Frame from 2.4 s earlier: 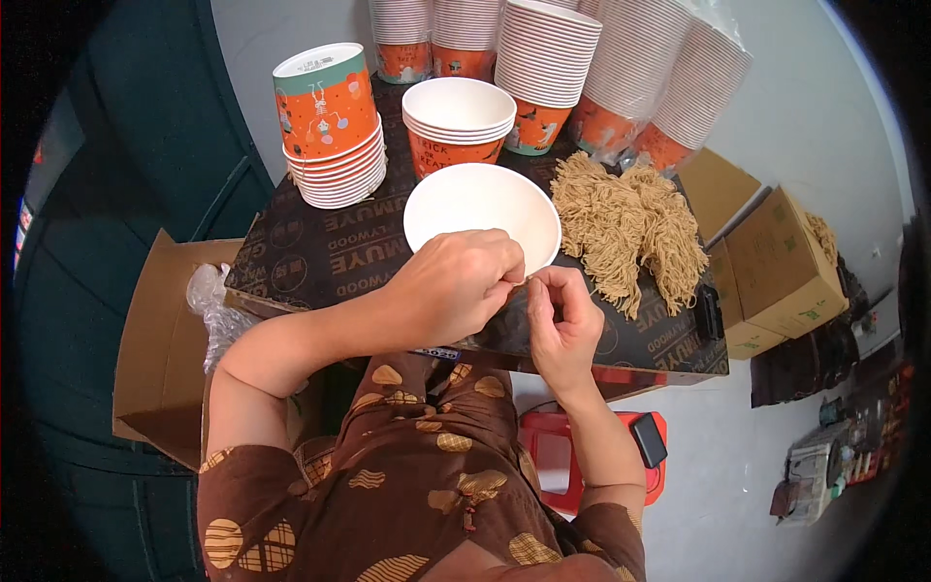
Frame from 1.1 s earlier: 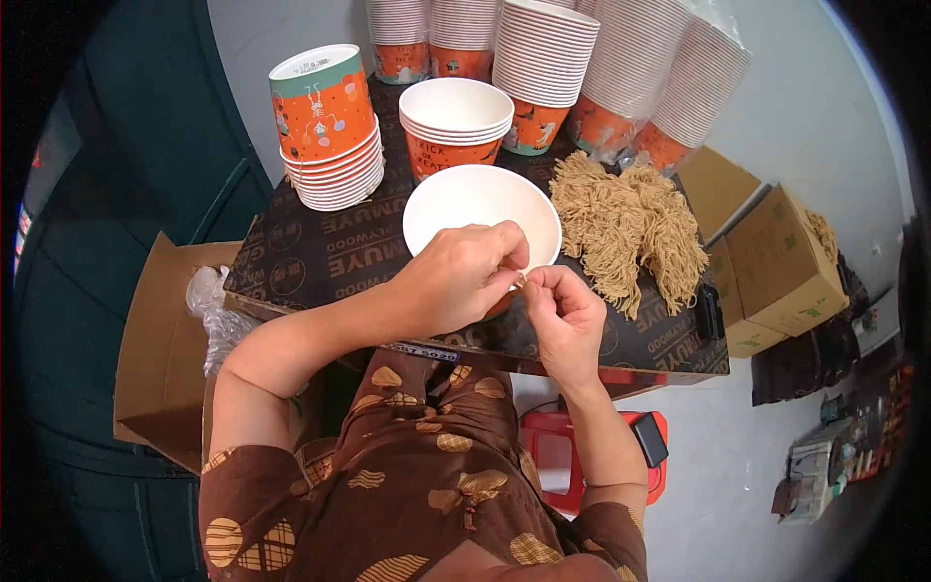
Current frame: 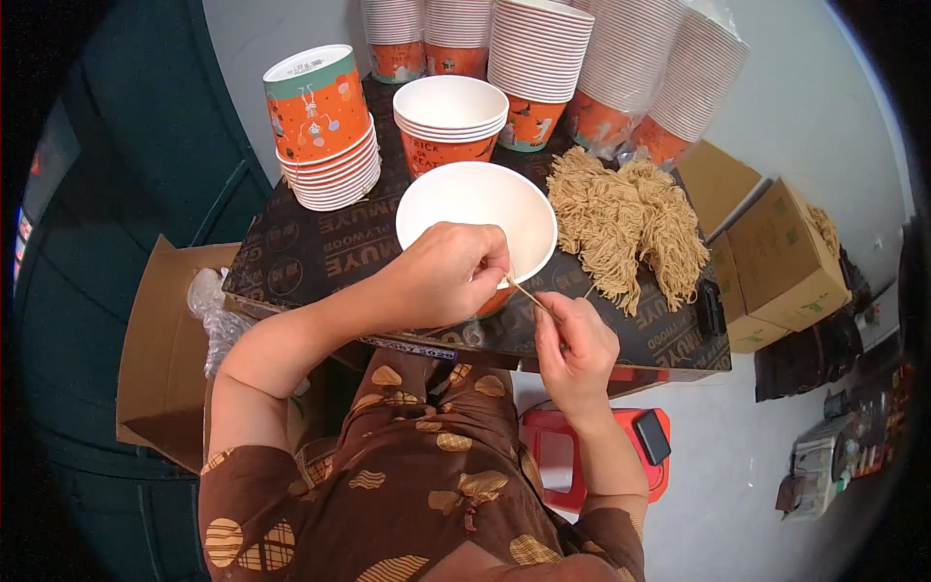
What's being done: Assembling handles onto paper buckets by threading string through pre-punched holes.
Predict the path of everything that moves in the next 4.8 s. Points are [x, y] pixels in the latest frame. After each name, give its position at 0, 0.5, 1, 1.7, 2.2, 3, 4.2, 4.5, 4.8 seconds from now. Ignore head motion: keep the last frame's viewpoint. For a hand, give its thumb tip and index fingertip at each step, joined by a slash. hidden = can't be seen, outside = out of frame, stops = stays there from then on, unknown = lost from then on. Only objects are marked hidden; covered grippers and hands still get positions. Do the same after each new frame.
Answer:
orange Halloween paper bucket: [477, 233] [481, 236] [468, 239] [433, 232] [438, 237] [467, 275] [466, 396] [456, 429] [441, 446]
tan twine string: [535, 300] [535, 305] [546, 319] [586, 293] [622, 319] hidden [503, 295] [504, 310] [509, 327]
left hand: [493, 275]/[491, 273] [491, 275]/[483, 277] [431, 222]/[461, 217] [432, 283]/[454, 247] [384, 252]/[394, 235] [431, 215]/[440, 221] [443, 348]/[465, 349] [432, 389]/[464, 379] [410, 390]/[446, 384]
right hand: [540, 312]/[544, 298] [553, 322]/[547, 309] [546, 333]/[550, 319] [646, 384]/[634, 387] [652, 362]/[636, 363] [631, 336]/[616, 336] [562, 361]/[558, 325] [539, 381]/[536, 353] [523, 395]/[525, 389]

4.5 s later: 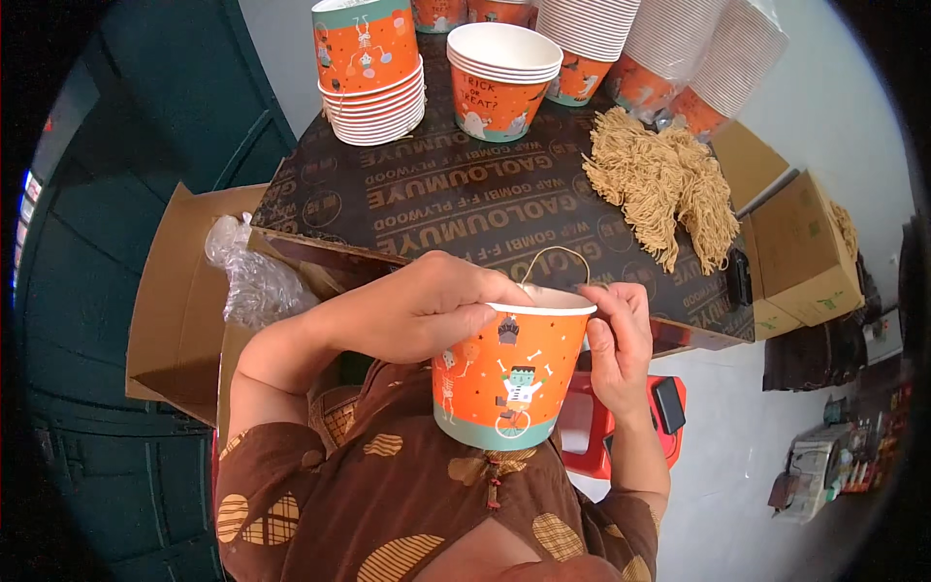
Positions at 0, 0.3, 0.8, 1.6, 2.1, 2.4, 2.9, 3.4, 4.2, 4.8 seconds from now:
orange Halloween paper bucket: [508, 365] [489, 385] [480, 384] [483, 412] [484, 413] [483, 414] [483, 411] [487, 410] [485, 408] [488, 402]
tan twine string: [559, 247] [562, 265] [553, 272] hidden hidden hidden [523, 330] hidden hidden [514, 329]
left hand: [495, 315]/[524, 309] [465, 319]/[501, 317] [459, 334]/[501, 325] [492, 378]/[507, 362] [496, 383]/[505, 365] [492, 382]/[500, 362] [488, 378]/[498, 357] [500, 382]/[505, 352] [492, 378]/[490, 347] [495, 343]/[500, 331]
right hand: [589, 321]/[588, 293] [573, 336]/[575, 330] [557, 335]/[558, 330] [533, 353]/[516, 363] [530, 364]/[520, 384] [528, 369]/[501, 376] [529, 366]/[504, 373] [520, 371]/[497, 368] [506, 369]/[488, 366] [520, 335]/[515, 342]

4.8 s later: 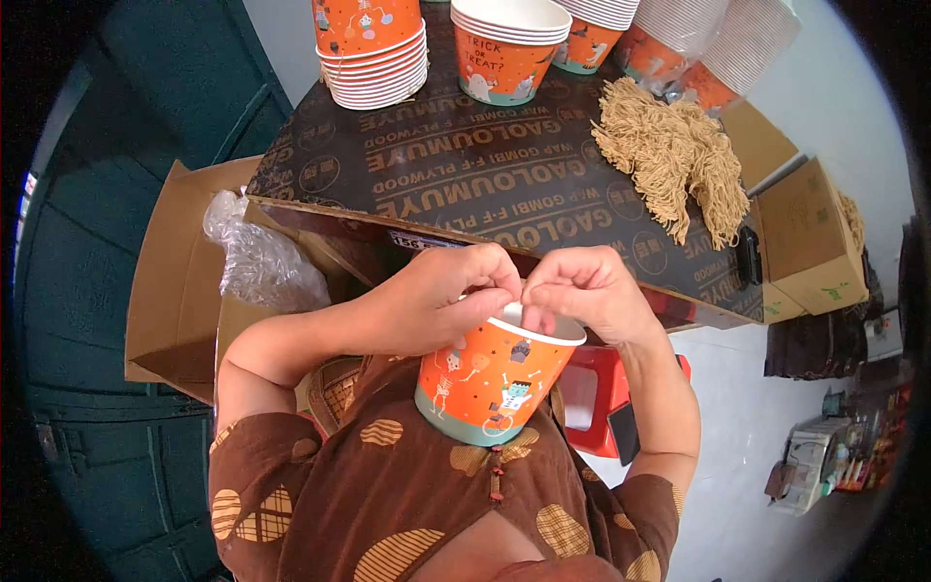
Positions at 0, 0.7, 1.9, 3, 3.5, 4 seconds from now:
orange Halloween paper bucket: [492, 374] [492, 373] [495, 339] [579, 186] [570, 209] [551, 267]
tan twine string: [521, 295] [522, 285] hidden [619, 109] [622, 150] [632, 234]
left hand: [500, 311]/[506, 298] [505, 296]/[515, 278] [225, 226]/[232, 229] [314, 198]/[306, 163] [485, 264]/[503, 234] [464, 284]/[480, 258]
right hand: [527, 303]/[522, 310] [526, 291]/[523, 297] [555, 344]/[550, 343] [595, 285]/[606, 272] [681, 236]/[648, 187] [635, 225]/[623, 239]

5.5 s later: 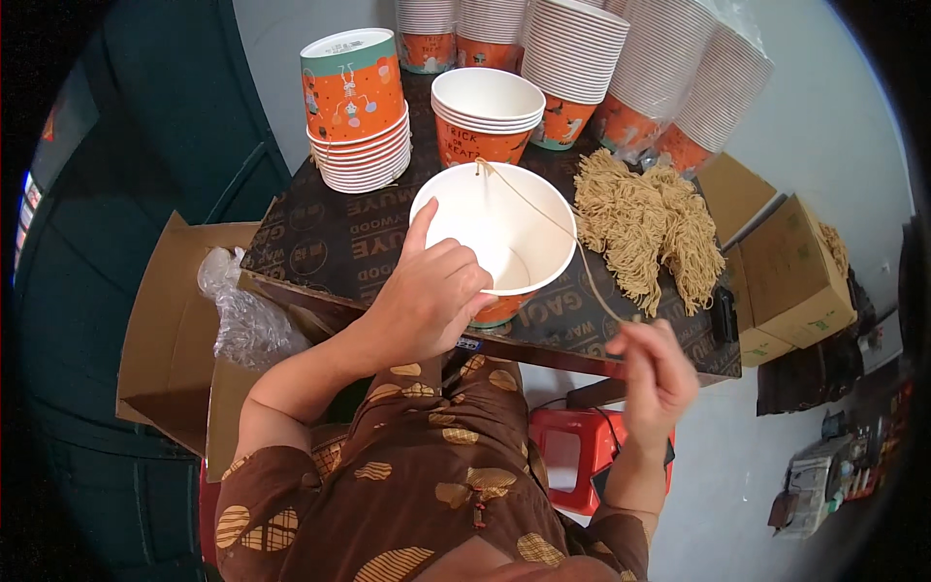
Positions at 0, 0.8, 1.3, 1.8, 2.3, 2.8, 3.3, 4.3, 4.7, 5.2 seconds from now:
tan twine string: [573, 237] [566, 224] [562, 221] [560, 221] [560, 219] [562, 220] [559, 221] [548, 226] [546, 229] [554, 231]
left hand: [483, 300]/[479, 291] [495, 302]/[489, 291] [491, 292]/[497, 270] [502, 266]/[512, 263] [516, 290]/[522, 286] [517, 290]/[516, 287] [509, 273]/[504, 270] [529, 281]/[526, 280] [535, 296]/[537, 283] [540, 296]/[545, 288]
right hand: [631, 343]/[623, 325] [539, 321]/[542, 316] [538, 316]/[546, 319] [533, 309]/[541, 312] [535, 303]/[543, 304] [531, 303]/[539, 306] [537, 318]/[548, 307] [531, 295]/[542, 280] [548, 289]/[549, 286] [561, 308]/[569, 284]

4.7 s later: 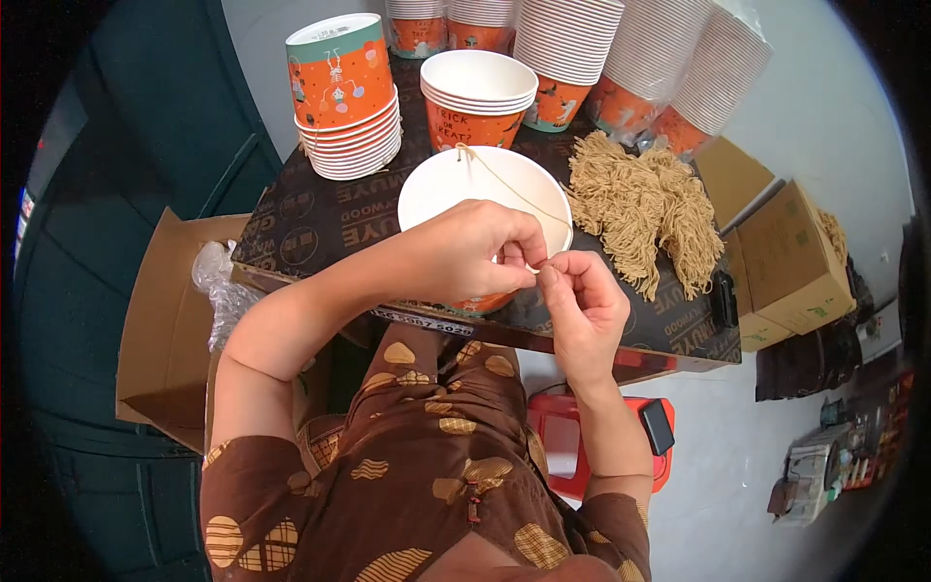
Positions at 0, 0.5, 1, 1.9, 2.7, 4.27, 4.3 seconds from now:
orange Halloween paper bucket: [484, 228] [488, 229] [495, 232] [500, 233] stops
tan twine string: [538, 211] [546, 214] [558, 236] [550, 236] [519, 206] [516, 216] [516, 216]
left hand: [528, 280]/[530, 267] [533, 281]/[538, 272] [540, 280]/[535, 276] [541, 297]/[534, 290] [545, 298]/[537, 291] [556, 272]/[546, 289] [556, 271]/[546, 288]
right hand: [541, 273]/[543, 270] [555, 292]/[563, 268] [571, 286]/[578, 284] [554, 265]/[563, 257] [549, 265]/[558, 254] [560, 291]/[570, 288] [559, 293]/[569, 287]

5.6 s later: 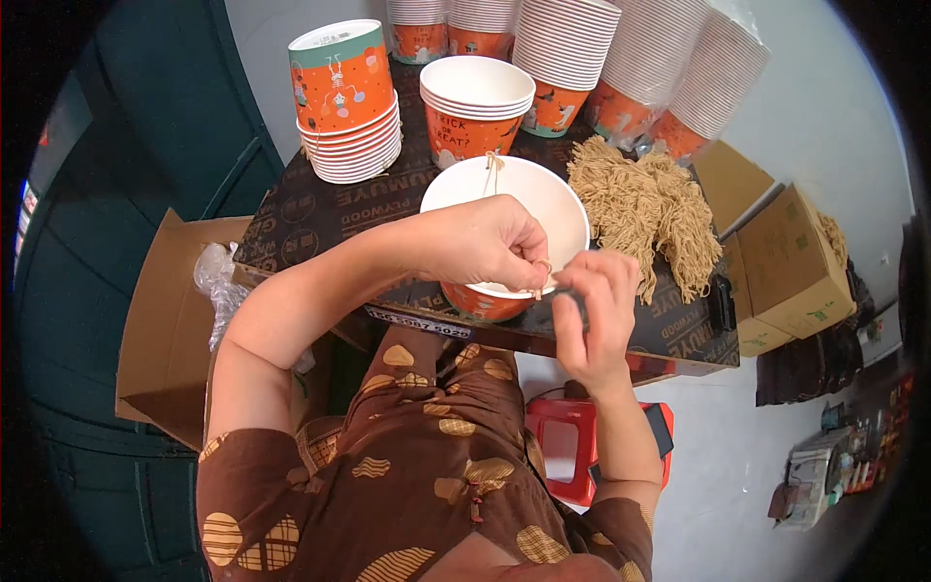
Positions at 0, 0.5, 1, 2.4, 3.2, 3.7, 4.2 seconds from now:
left hand: [537, 289]/[531, 288] [524, 287]/[528, 277] [526, 287]/[521, 274] [529, 288]/[521, 277] [528, 271]/[520, 265] [523, 257]/[510, 257] [522, 257]/[511, 264]
right hand: [556, 296]/[561, 281] [548, 291]/[548, 276] [557, 285]/[565, 277] [543, 286]/[542, 283] [552, 313]/[555, 297] [557, 315]/[559, 304] [542, 303]/[548, 301]

